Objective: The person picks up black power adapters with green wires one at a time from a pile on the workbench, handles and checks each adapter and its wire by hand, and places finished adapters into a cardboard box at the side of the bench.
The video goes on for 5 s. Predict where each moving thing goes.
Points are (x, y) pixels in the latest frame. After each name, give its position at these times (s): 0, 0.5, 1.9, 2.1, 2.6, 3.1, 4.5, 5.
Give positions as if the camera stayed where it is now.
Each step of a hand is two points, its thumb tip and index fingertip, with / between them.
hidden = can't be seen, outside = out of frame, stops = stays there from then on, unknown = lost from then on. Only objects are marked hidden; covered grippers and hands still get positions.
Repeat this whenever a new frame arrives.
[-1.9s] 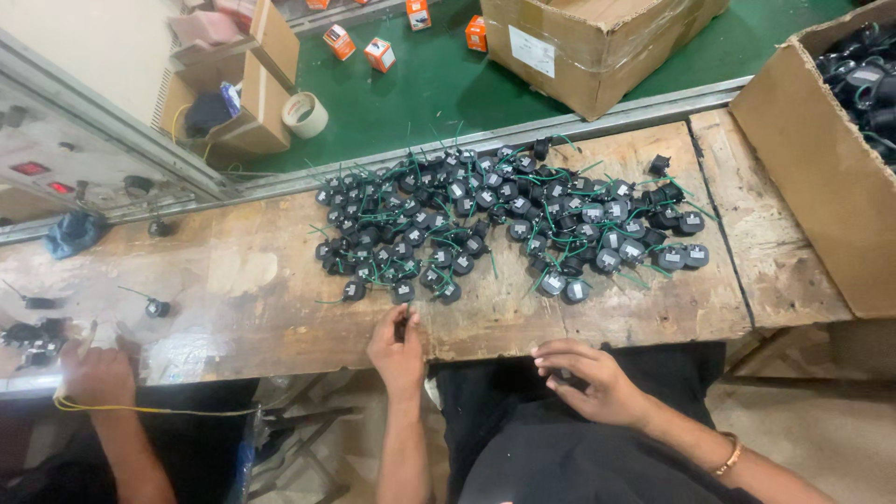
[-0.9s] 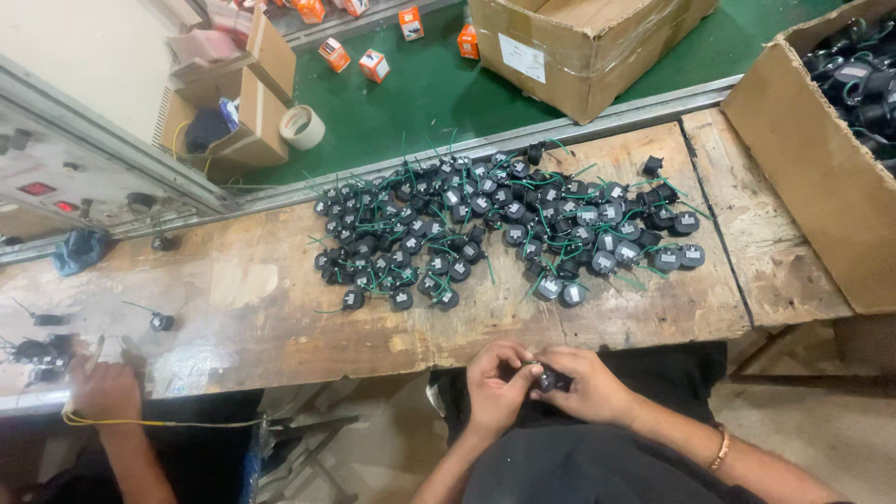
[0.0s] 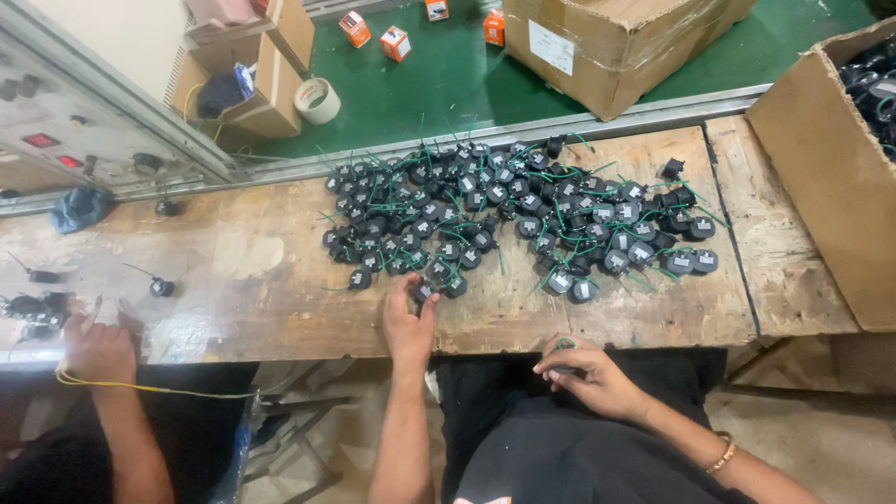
black adapter with green wire: (421, 291) (533, 372) (581, 369) (578, 370) (579, 371) (570, 379) (604, 345) (602, 363)
black adapter with green wire: (455, 286) (455, 286) (455, 286) (429, 296) (555, 367) (545, 375) (582, 329) (583, 347)
black adapter with green wire: (437, 272) (437, 272) (437, 272) (437, 272) (437, 272) (437, 272) (565, 350) (559, 368)
left hand: (434, 296)/(412, 277) (522, 349)/(517, 339) (441, 298)/(439, 282) (423, 286)/(419, 274) (548, 347)/(555, 338) (529, 352)/(511, 349) (550, 333)/(550, 325) (527, 335)/(514, 336)
right hand: (551, 375)/(538, 374) (542, 389)/(536, 346) (548, 387)/(565, 372) (545, 387)/(563, 371) (545, 386)/(547, 351) (541, 396)/(537, 364) (577, 356)/(569, 317) (570, 378)/(567, 333)

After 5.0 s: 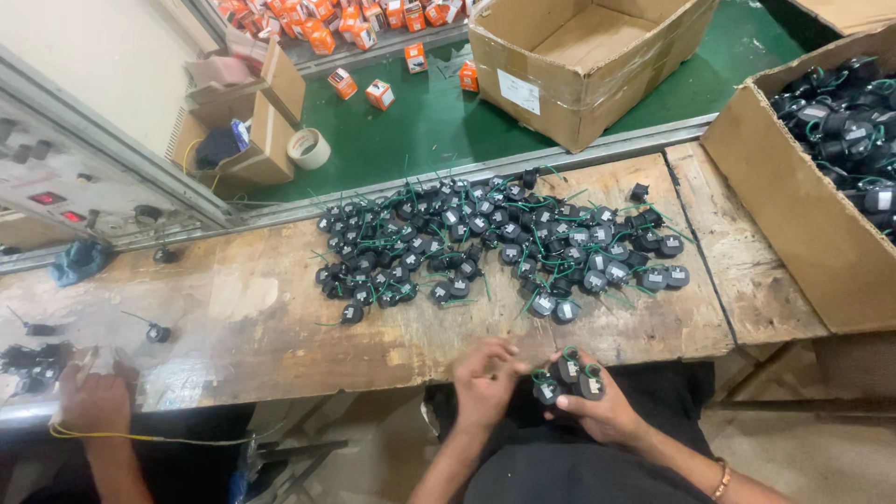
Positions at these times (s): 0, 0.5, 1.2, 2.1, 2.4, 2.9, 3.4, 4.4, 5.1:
black adapter with green wire: (591, 384) (594, 372) (588, 368) (650, 346) (884, 319) hidden hidden hidden hidden
black adapter with green wire: (570, 368) (569, 356) (568, 343) (633, 324) (887, 286) hidden hidden hidden hidden
black adapter with green wire: (546, 389) (555, 380) (556, 361) (607, 332) (825, 259) hidden hidden hidden hidden
black adapter with green wire: (440, 293) (443, 300) (544, 381) (618, 360) (783, 289) hidden hidden hidden hidden
black adapter with green wire: (459, 287) (459, 287) (459, 287) (459, 287) (459, 287) (459, 287) (456, 311) (543, 382) (562, 383)
left hand: (516, 360)/(504, 362) (461, 321)/(451, 313) (536, 352)/(538, 346) (439, 317)/(438, 316) (452, 314)/(435, 299) (484, 317)/(452, 275) (470, 314)/(456, 295) (536, 366)/(520, 357) (473, 304)/(456, 294)
right hand: (562, 401)/(556, 357) (575, 384)/(558, 343) (564, 381)/(558, 328) (641, 354)/(622, 310) (803, 306)/(854, 270) (848, 134)/(870, 108) (725, 236)/(731, 225) (537, 399)/(535, 371) (550, 395)/(537, 366)

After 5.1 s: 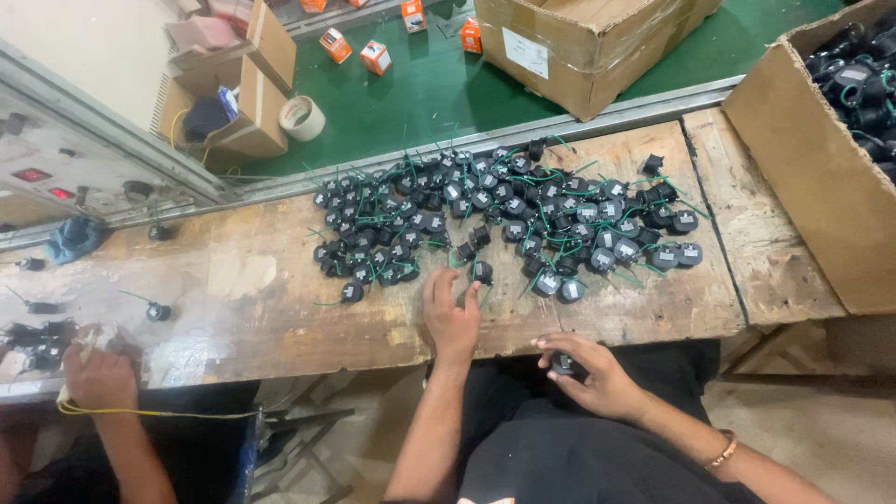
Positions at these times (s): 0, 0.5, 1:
left hand: (475, 283)/(458, 273) (473, 275)/(451, 251) (456, 261)/(438, 241)

